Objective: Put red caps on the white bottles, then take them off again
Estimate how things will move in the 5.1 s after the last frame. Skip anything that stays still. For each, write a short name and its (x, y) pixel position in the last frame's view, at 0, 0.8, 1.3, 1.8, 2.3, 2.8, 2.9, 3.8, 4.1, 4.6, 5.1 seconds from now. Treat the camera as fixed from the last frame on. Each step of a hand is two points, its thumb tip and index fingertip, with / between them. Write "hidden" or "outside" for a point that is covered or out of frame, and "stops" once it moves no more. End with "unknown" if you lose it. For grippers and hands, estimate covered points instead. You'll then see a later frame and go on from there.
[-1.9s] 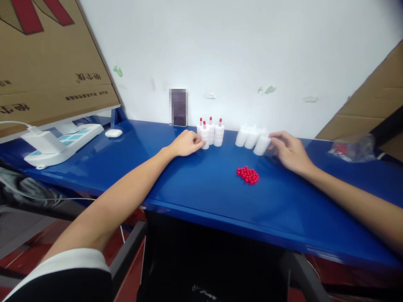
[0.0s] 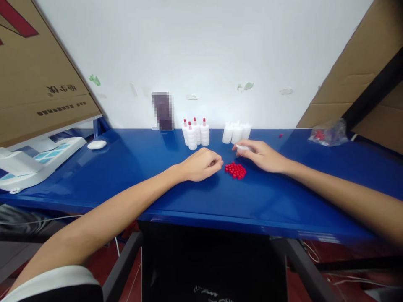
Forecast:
left hand: (222, 163)/(210, 170) (226, 174)/(235, 170) (227, 174)/(232, 173) (226, 175)/(232, 173) (226, 176)/(232, 172) (225, 173)/(226, 175) (225, 171)/(225, 176) (225, 175)/(217, 170) (229, 174)/(219, 171) (227, 173)/(217, 174) (227, 173)/(210, 175)

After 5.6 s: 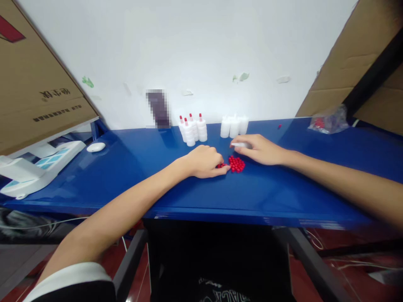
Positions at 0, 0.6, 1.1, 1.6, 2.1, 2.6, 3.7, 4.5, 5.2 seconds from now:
white plastic bottle: (240, 146) (241, 147) (241, 146) (240, 146) (241, 147) (218, 140) (214, 147) (221, 139) (219, 141)
left hand: (229, 168)/(212, 170) (229, 168)/(213, 172) (230, 168)/(222, 166) (230, 167)/(217, 169) (229, 168)/(213, 173) (208, 137)/(200, 149) (212, 147)/(213, 149) (215, 141)/(205, 151) (214, 143)/(207, 151)
right hand: (235, 149)/(229, 149) (236, 149)/(229, 148) (236, 149)/(229, 148) (236, 150)/(229, 149) (237, 150)/(230, 149) (212, 141)/(216, 146) (206, 145)/(210, 152) (210, 127)/(215, 143) (210, 121)/(210, 145)

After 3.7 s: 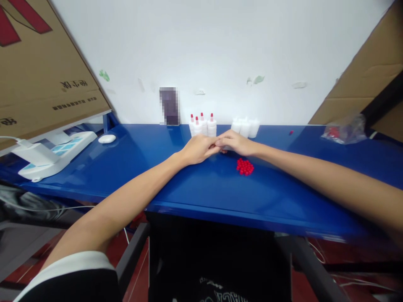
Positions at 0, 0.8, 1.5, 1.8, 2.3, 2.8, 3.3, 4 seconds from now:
white plastic bottle: (223, 147) (230, 140) (228, 142) (226, 139) (227, 145) (225, 149) stops
left hand: (220, 147)/(221, 150) (225, 141)/(213, 151) (224, 143)/(215, 151) (216, 131)/(214, 137) (219, 145)/(209, 151) (223, 151)/(214, 153) (221, 147)/(215, 151) (225, 148)/(214, 149)
right hand: (215, 145)/(218, 152) (220, 127)/(224, 143) (221, 121)/(218, 145) (219, 122)/(219, 141) (216, 130)/(221, 151) (220, 149)/(222, 156) (219, 147)/(226, 155) (219, 143)/(227, 152)

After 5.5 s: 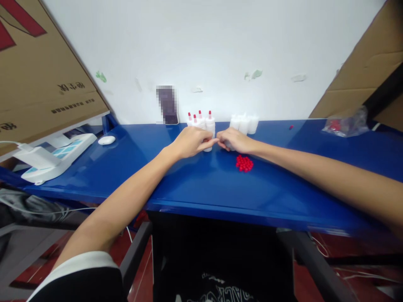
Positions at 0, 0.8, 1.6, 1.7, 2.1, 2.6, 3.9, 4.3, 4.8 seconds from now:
white plastic bottle: hidden (255, 109) (248, 120) (247, 121) (246, 129) (238, 134) (224, 142) (228, 142) (229, 136)
left hand: (217, 140)/(204, 147) (218, 139)/(207, 145) (217, 135)/(205, 143) (218, 137)/(204, 146) (221, 142)/(205, 150) (221, 146)/(206, 152) (221, 135)/(209, 142) (229, 147)/(211, 144) (216, 141)/(206, 139)
right hand: (220, 139)/(226, 149) (253, 90)/(261, 92) (243, 109)/(245, 107) (244, 111)/(246, 108) (244, 107)/(250, 109) (235, 116)/(236, 118) (214, 147)/(216, 150) (214, 138)/(227, 149) (215, 122)/(224, 140)

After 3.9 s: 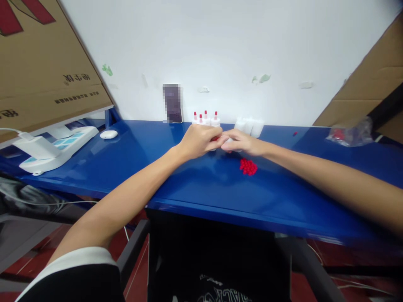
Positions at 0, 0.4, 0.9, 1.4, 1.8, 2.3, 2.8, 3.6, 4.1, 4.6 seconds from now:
white plastic bottle: (229, 143) (232, 144) (234, 138) (230, 135) (229, 136) (235, 136) (234, 138) (232, 144) stops
left hand: (226, 137)/(213, 143) (234, 149)/(215, 145) (220, 142)/(210, 140) (213, 130)/(217, 124) (215, 131)/(220, 132) (207, 125)/(212, 127) (211, 128)/(215, 124) (226, 141)/(225, 142) (223, 140)/(227, 141) (226, 138)/(231, 136)
right hand: (218, 148)/(219, 151) (219, 139)/(230, 151) (221, 123)/(229, 142) (219, 130)/(226, 140) (217, 132)/(225, 141) (224, 124)/(224, 133) (223, 125)/(224, 136) (219, 140)/(229, 149) (222, 138)/(227, 149) (225, 133)/(227, 146)

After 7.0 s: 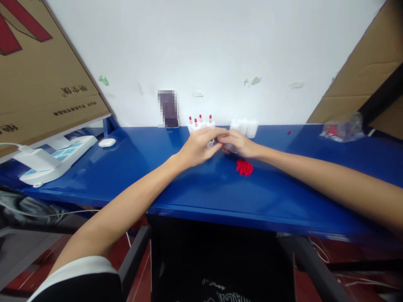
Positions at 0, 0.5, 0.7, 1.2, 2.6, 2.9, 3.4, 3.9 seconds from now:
white plastic bottle: (229, 146) (229, 146) (230, 144) (233, 143) (235, 144) (233, 139) (239, 140) (246, 139)
left hand: (221, 141)/(228, 136) (222, 143)/(231, 137) (221, 136)/(224, 131) (212, 123)/(209, 122) (194, 133)/(203, 135) (225, 164)/(232, 171) (226, 152)/(221, 165) (229, 160)/(218, 158)
right hand: (215, 138)/(222, 149) (219, 142)/(223, 147) (217, 134)/(218, 143) (219, 129)/(221, 141) (217, 135)/(214, 143) (221, 125)/(218, 141) (228, 123)/(223, 140) (240, 126)/(232, 139)

